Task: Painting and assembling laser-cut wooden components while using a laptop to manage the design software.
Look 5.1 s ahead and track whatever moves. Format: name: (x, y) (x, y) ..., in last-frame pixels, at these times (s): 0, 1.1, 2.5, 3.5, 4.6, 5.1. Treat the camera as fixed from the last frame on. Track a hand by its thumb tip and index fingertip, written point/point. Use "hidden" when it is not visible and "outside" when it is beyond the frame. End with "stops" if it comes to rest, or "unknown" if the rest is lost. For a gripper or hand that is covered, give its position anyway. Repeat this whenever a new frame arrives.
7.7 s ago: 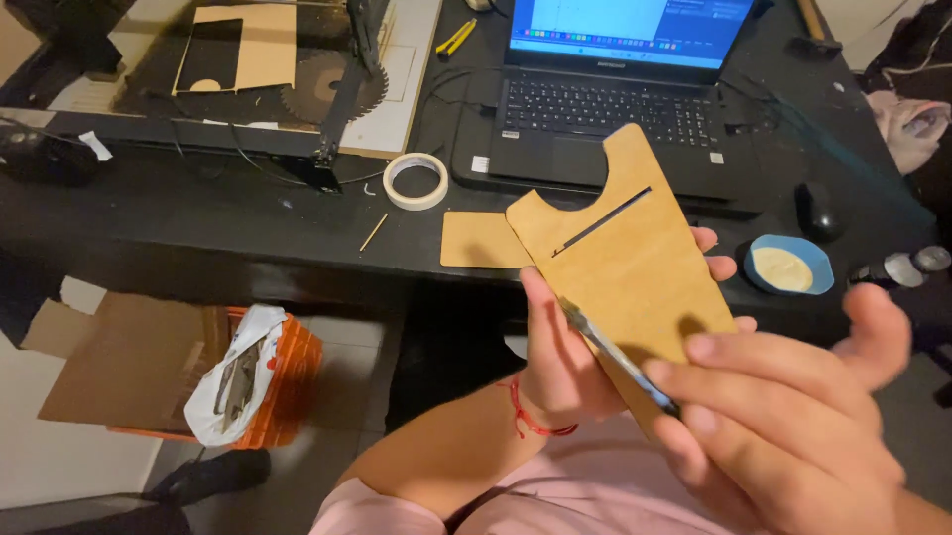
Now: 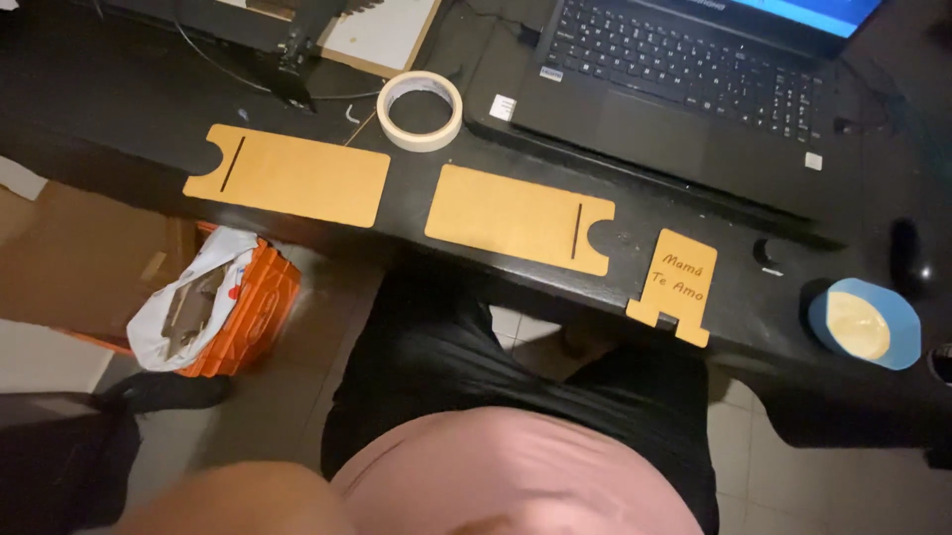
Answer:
wooden panel with dachshund engraving: (518, 220) (522, 235) (683, 178) (686, 231) (941, 324) (811, 255)
small wooden piece engraved Mamá Te Amo: (675, 285) (675, 285) (675, 285) hidden (712, 291) (853, 494)
black-handled paintbrush: hidden hidden (866, 345) (887, 405) outside outside

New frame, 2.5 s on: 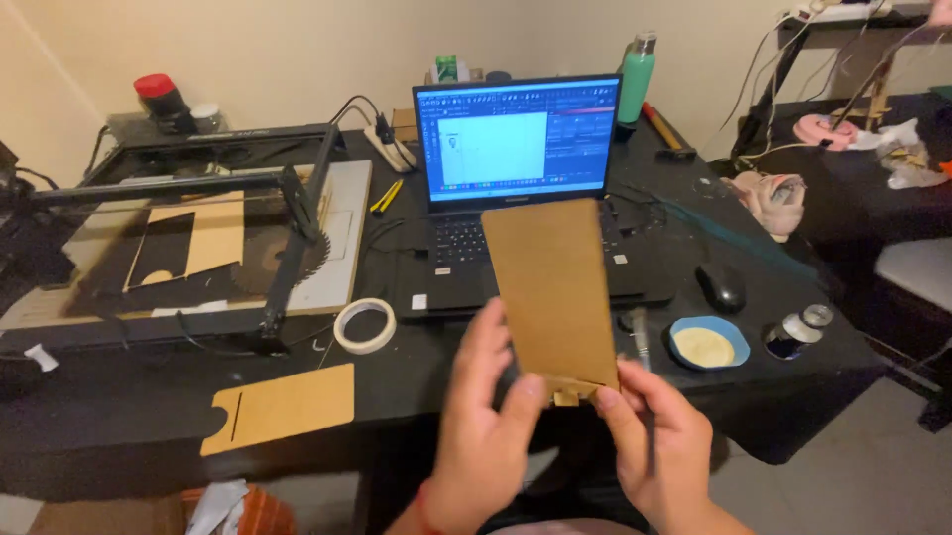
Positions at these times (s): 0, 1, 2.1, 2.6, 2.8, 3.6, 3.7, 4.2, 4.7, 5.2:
wooden panel with dachshund engraving: (552, 297) (577, 325) (759, 315) (656, 309) (649, 311) (626, 341) (628, 338) (585, 351) (542, 318) (546, 314)
small wooden piece engraved Mamá Te Amo: (567, 398) hidden (589, 359) (629, 429) (622, 428) (622, 436) (618, 437) (579, 436) (548, 394) (544, 373)
black-handled paintbrush: (643, 354) (673, 380) (828, 381) (724, 380) (713, 385) (712, 426) (713, 423) (662, 423) (615, 391) (614, 380)
left hand: (528, 381)/(494, 306) (558, 404)/(573, 382) (569, 388)/(578, 376) (586, 461)/(610, 451) (585, 463)/(603, 451) (580, 447)/(601, 435) (590, 472)/(600, 438) (576, 451)/(561, 402) (550, 414)/(521, 360) (543, 382)/(520, 334)
right hand: (605, 396)/(609, 367) (625, 349)/(620, 344) (783, 345)/(774, 336) (683, 348)/(664, 337) (670, 351)/(651, 339) (659, 385)/(639, 381) (656, 385)/(637, 382) (616, 387)/(600, 383) (577, 420)/(581, 358) (577, 379)/(583, 356)

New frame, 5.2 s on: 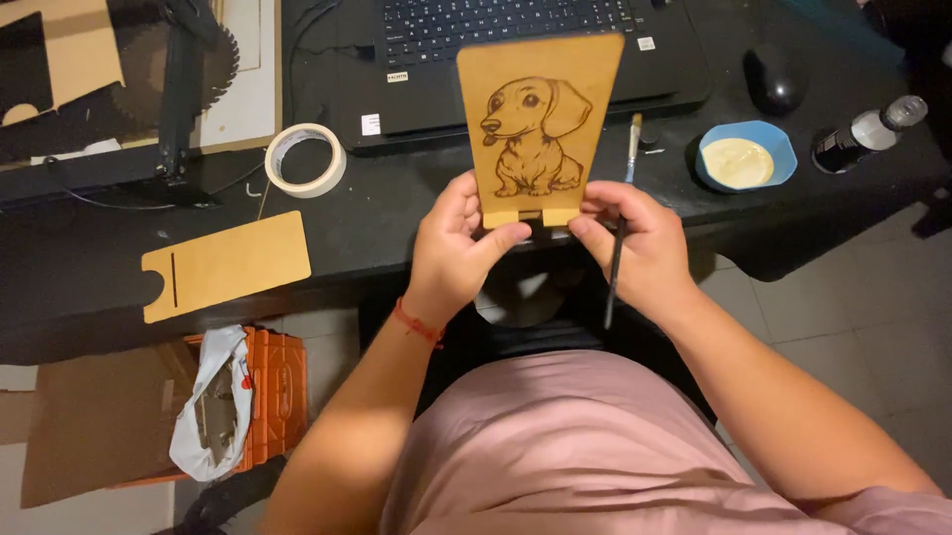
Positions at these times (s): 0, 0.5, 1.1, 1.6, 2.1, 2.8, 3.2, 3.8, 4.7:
wooden panel with dachshund engraving: (535, 134) (534, 114) (532, 117) (578, 84) stops
small wooden piece engraved Mamá Te Amo: (531, 215) (536, 194) (538, 196) (549, 189) stops
black-handled paintbrush: (622, 220) (606, 200) (660, 215) outside outside outside outside outside outside
small varnish bottle with black label: (863, 137) (863, 137) (863, 137) (863, 137) (863, 137) (878, 192) (908, 213) (912, 233) (916, 240)
black bottle cap: (649, 134) (649, 134) (649, 134) (649, 134) (722, 137) (886, 143) (861, 174) (945, 175) (876, 186)
left hand: (530, 228)/(499, 165) (506, 213)/(496, 152) (504, 209)/(491, 154) (502, 220)/(505, 213) (670, 149)/(686, 137) (944, 142)/outside outside outside outside
right hand: (574, 220)/(584, 191) (570, 201)/(580, 159) (626, 230)/(604, 199) outside/(950, 222) (941, 215)/outside (867, 192)/(937, 151) (896, 201)/outside (907, 251)/outside (923, 265)/outside

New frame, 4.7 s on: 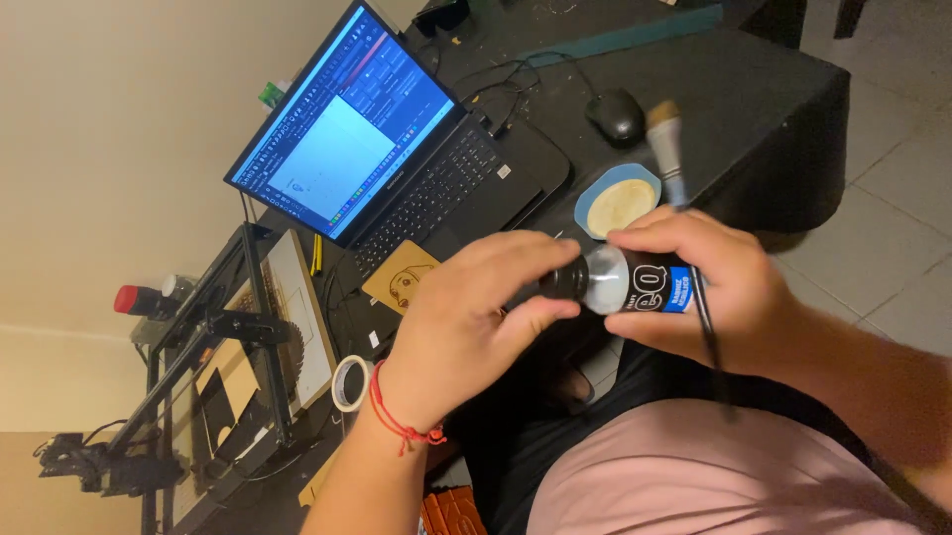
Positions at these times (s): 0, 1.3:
black-handled paintbrush: (692, 256) (620, 408)
black bottle cap: (562, 279) (507, 452)
left hand: (575, 310)/(571, 258) (567, 460)/(553, 459)
right hand: (613, 324)/(615, 245) (592, 412)/(579, 424)

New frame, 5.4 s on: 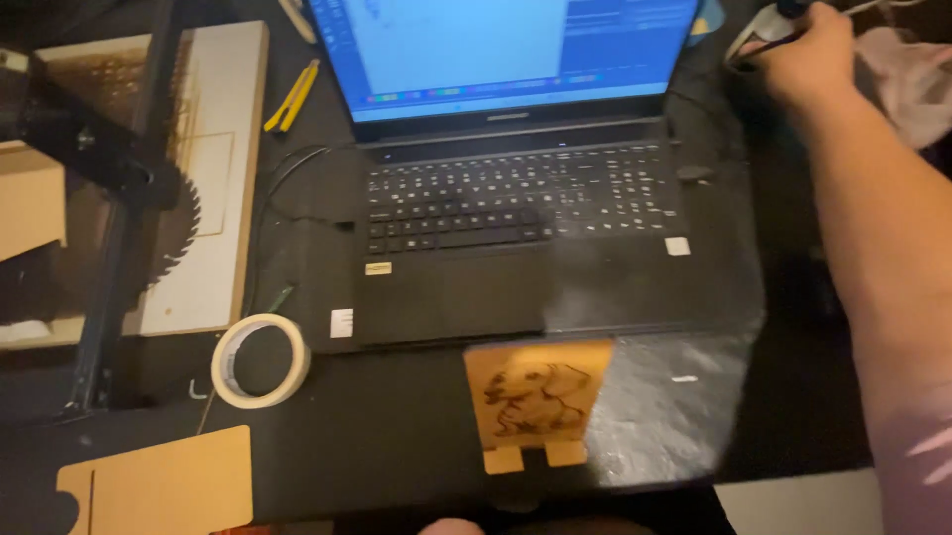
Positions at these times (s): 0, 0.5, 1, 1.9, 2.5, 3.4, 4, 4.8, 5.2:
black-handled paintbrush: (773, 45) (775, 239) outside (341, 415) (351, 406) (364, 409) stops
small varnish bottle with black label: (773, 22) hidden hidden (760, 133) (760, 133) (760, 133) (760, 133) hidden hidden
black computer mouse: hidden (809, 295) (809, 295) (803, 291) (807, 289) (808, 287) (802, 293) (793, 283) (798, 281)
right hand: (737, 49)/(769, 24) (849, 178)/(830, 133) outside (786, 318)/(825, 271) (805, 321)/(817, 280) (802, 330)/(830, 283) (795, 338)/(829, 290) (795, 322)/(801, 276) (797, 328)/(815, 273)

